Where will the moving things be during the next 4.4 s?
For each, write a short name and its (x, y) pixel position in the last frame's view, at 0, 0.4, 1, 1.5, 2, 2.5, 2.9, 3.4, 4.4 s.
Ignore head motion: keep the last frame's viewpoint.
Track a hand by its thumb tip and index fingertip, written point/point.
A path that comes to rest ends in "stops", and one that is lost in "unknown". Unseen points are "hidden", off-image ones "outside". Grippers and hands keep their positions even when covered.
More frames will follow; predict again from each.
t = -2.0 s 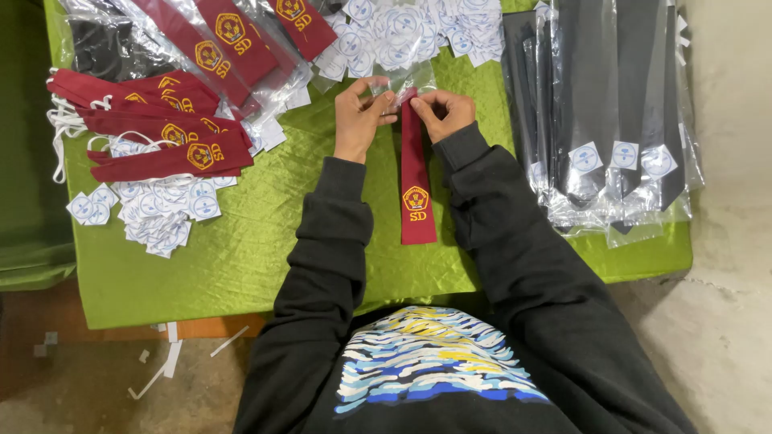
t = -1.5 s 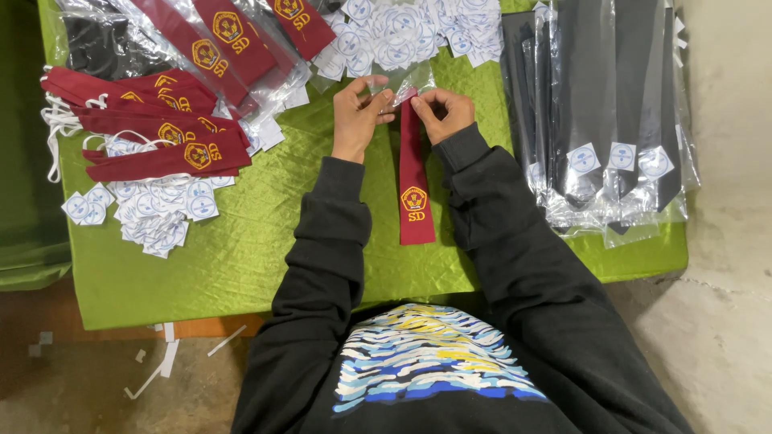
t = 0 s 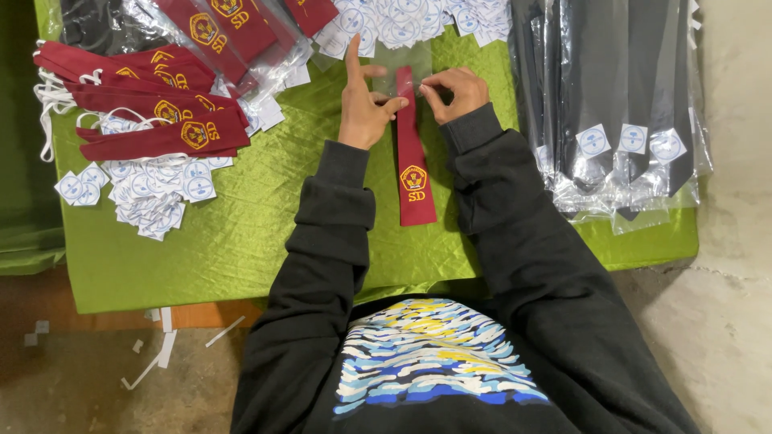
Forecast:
red school tie with gold SD emblem: (410, 149) (411, 150) (413, 153) (410, 154) (410, 151) (401, 142) (395, 132) (405, 143) (415, 135)
clear plastic sleeve: (402, 51) (400, 51) (400, 59) (406, 95) (409, 114) (398, 126) (398, 122) (405, 128) (412, 137)
left hand: (406, 101)/(357, 36) (404, 113)/(385, 105) (419, 225)/(413, 210) (416, 221)/(405, 193) (417, 220)/(411, 189) (413, 214)/(410, 209) (409, 212)/(412, 204) (415, 222)/(417, 216) (416, 242)/(410, 221)
right hand: (421, 85)/(424, 85) (420, 85)/(423, 85) (421, 89)/(424, 89) (433, 137)/(435, 136) (440, 184)/(439, 180) (418, 213)/(425, 192) (419, 200)/(423, 196) (415, 204)/(414, 190) (414, 226)/(415, 204)

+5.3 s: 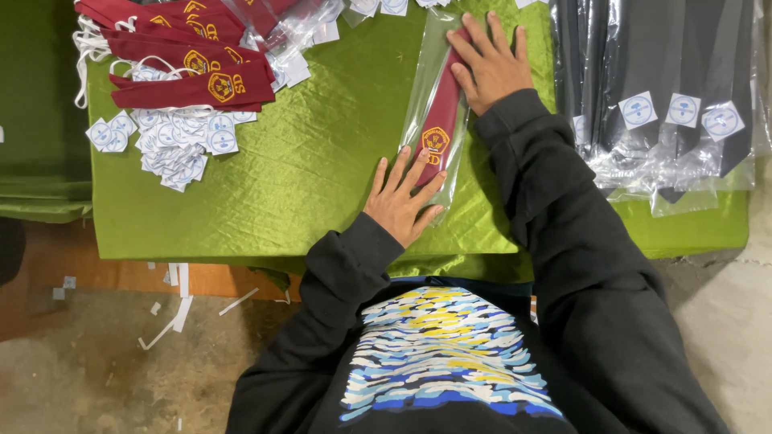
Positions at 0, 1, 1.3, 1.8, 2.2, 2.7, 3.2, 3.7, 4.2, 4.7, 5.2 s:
red school tie with gold SD emblem: (444, 111) (454, 127) (389, 37) outside outside hidden hidden hidden hidden hidden hidden
clear plastic sleeve: (439, 111) (446, 129) (391, 54) (325, 12) (345, 8) hidden hidden hidden hidden hidden hidden
red school tie with white elastic loop: (192, 90) (192, 90) (192, 90) (192, 90) (192, 90) (192, 90) (187, 93) (188, 91) (405, 84) (434, 82) (441, 80)
left hand: (441, 207)/(445, 171) (424, 161)/(401, 116) (370, 56)/(363, 35) outside (398, 59)/(357, 11) (291, 58)/(259, 44) (277, 83)/(250, 76) (247, 76)/(239, 66) (461, 95)/(443, 61) (364, 70)/(360, 86) (299, 57)/(284, 40)
right hand: (452, 65)/(451, 32) (473, 54)/(485, 44) (513, 28)/(487, 23) (509, 21)/(486, 23) (505, 23)/(485, 26) (504, 28)/(487, 30) (500, 33)/(487, 32) (492, 36)/(481, 36) (455, 67)/(452, 73) (491, 55)/(491, 59) (504, 48)/(536, 10)

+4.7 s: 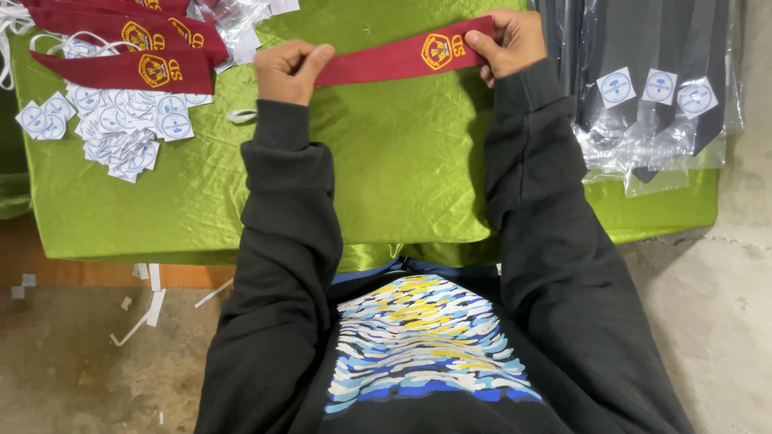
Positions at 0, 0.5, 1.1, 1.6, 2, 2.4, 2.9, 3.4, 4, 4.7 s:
red school tie with white elastic loop: (404, 58) (413, 55) (411, 55) (404, 53) (368, 33) (362, 50) (368, 53) (374, 58) (384, 59) (385, 77)
left hand: (330, 45)/(327, 62) (254, 30)/(235, 10) (364, 72)/(375, 14) (379, 66)/(371, 29) (441, 80)/(446, 67) (407, 64)/(406, 44) (364, 44)/(372, 8) (394, 54)/(390, 30) (383, 52)/(379, 34) (405, 68)/(407, 57)
right hand: (466, 28)/(466, 33) (480, 21)/outside (432, 50)/(422, 5) (449, 42)/(462, 31) (427, 40)/(433, 32) (430, 48)/(423, 69) (408, 81)/(415, 64) (449, 20)/(453, 67) (431, 44)/(440, 60) (415, 65)/(419, 32)

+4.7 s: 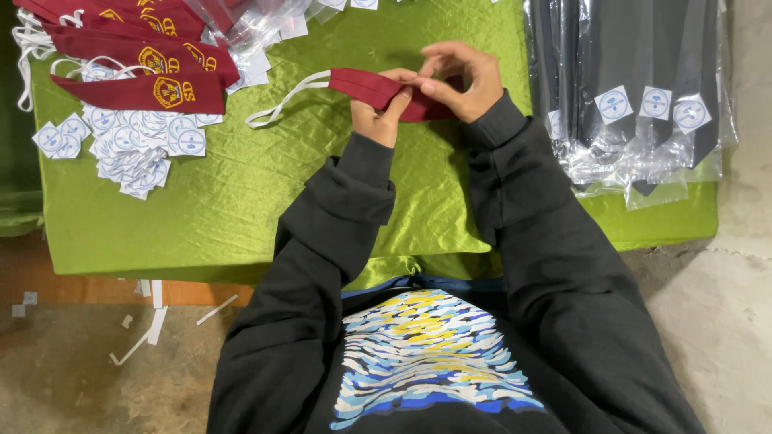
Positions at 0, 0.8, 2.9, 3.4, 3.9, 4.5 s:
red school tie with white elastic loop: (392, 95) (393, 99) (416, 106) (415, 106) (413, 107) (419, 105)
right hand: (418, 84)/(422, 53) (407, 117)/(420, 113) unknown

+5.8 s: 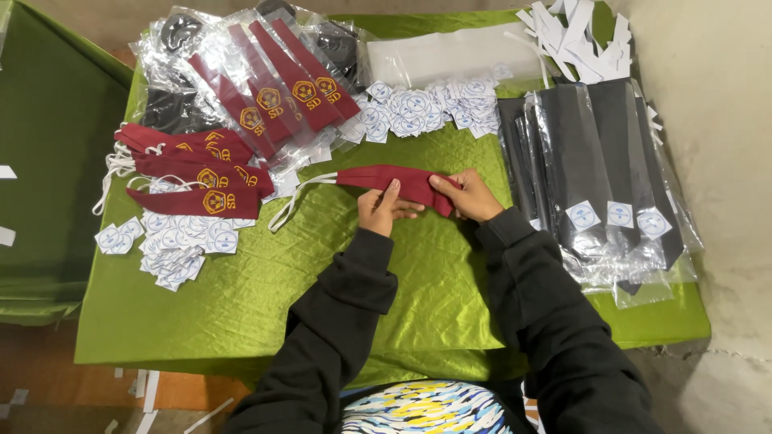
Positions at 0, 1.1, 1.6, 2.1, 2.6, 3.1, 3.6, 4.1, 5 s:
red school tie with white elastic loop: (401, 182) (407, 190) (412, 183) (426, 187) (435, 194) (440, 186) (460, 185) (471, 175) (465, 171)
left hand: (400, 185)/(409, 189) (400, 184)/(396, 176) (396, 181)/(391, 175) (412, 188)/(405, 175) (421, 195)/(414, 187) (420, 194)/(419, 192) (424, 193)/(420, 212) (428, 202)/(430, 211) (379, 185)/(363, 154)
right hand: (429, 188)/(440, 206) (463, 161)/(456, 187) (456, 178)/(454, 164) (446, 178)/(448, 175) (440, 191)/(436, 188) (431, 186)/(432, 206) (445, 176)/(429, 203) (440, 180)/(432, 202) (467, 164)/(464, 158)

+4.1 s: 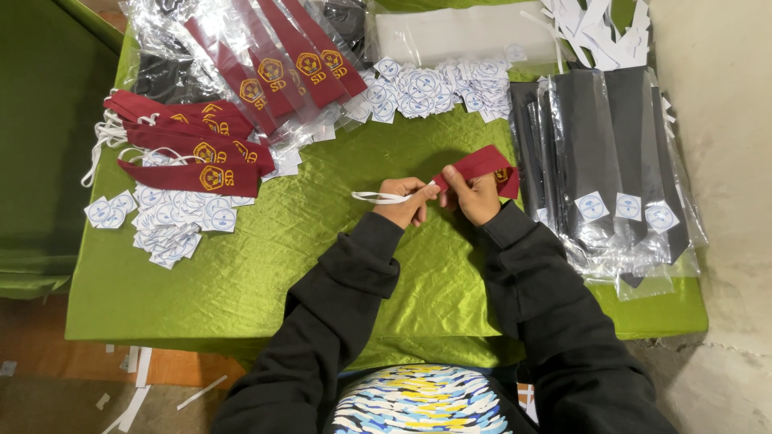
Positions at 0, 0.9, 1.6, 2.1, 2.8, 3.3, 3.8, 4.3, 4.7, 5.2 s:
red school tie with white elastic loop: (479, 162) (472, 157) (424, 180) (408, 162) (432, 176) (436, 190) (435, 202) (446, 209) (458, 222) (467, 222)
left hand: (434, 187)/(434, 197) (384, 169)/(368, 135) (421, 175)/(418, 162) (409, 157)/(414, 157) (433, 192)/(431, 159) (433, 201)/(427, 155) (438, 210)/(435, 153) (440, 196)/(436, 183) (444, 203)/(434, 170) (452, 240)/(454, 226)
right hand: (446, 165)/(437, 188) (475, 150)/(472, 143) (431, 174)/(434, 175) (438, 178)/(440, 192) (437, 176)/(444, 196) (429, 181)/(439, 193) (436, 179)/(440, 190) (432, 178)/(437, 185) (444, 168)/(448, 186) (459, 156)/(457, 173)

